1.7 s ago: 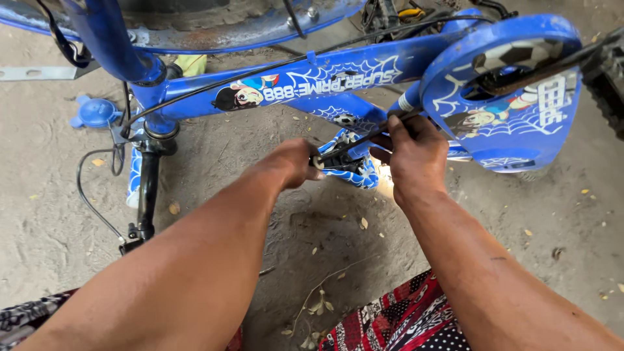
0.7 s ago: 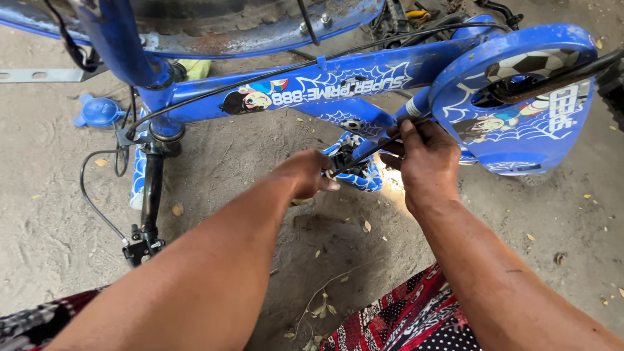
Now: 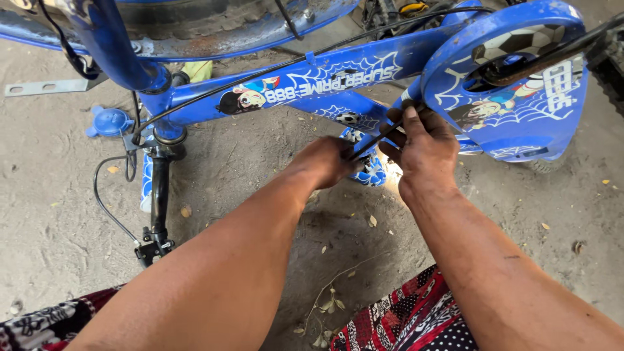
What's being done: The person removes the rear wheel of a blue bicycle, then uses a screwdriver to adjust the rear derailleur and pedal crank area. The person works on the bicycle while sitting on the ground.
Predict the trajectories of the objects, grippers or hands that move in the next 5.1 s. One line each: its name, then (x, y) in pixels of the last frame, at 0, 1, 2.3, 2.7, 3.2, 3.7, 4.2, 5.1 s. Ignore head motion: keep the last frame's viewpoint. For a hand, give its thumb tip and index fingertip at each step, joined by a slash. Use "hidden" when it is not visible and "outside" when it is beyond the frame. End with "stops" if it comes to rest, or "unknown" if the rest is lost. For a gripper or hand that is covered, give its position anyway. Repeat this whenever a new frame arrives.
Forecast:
long screwdriver with black shaft and yellowish handle: (371, 144) (385, 165) hidden hidden hidden hidden hidden hidden
left hand: (362, 167)/(348, 160) (425, 110)/(418, 107) (412, 90)/(421, 96) (433, 96)/(436, 110) (427, 109)/(428, 115) (421, 107)/(415, 111) (414, 101)/(418, 106) (415, 100)/(418, 108)
right hand: (409, 109)/(405, 106) (407, 128)/(404, 125) (396, 144)/(389, 143) (385, 154)/(392, 139) (384, 163)/(393, 152) (386, 151)/(392, 131) (390, 135)/(390, 132) (393, 139)/(390, 133)

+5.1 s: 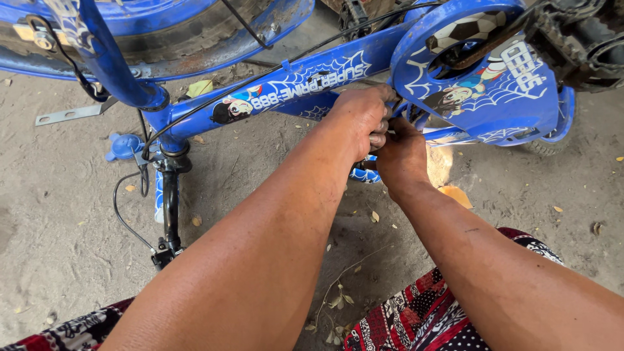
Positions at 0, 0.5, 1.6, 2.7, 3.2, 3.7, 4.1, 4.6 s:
left hand: (389, 93)/(392, 100) (392, 90)/(388, 101) (402, 99)/(399, 95) (401, 101)/(397, 96) (400, 103)/(398, 100) (332, 181)/(324, 167) (338, 177)/(331, 169) (335, 176)/(334, 168)
right hand: (375, 132)/(373, 126) (375, 134)/(376, 124) (374, 123)/(380, 121) (371, 123)/(380, 123) (374, 118)/(379, 119) (376, 116)/(378, 121) (376, 115)/(377, 119) (362, 129)/(367, 129)

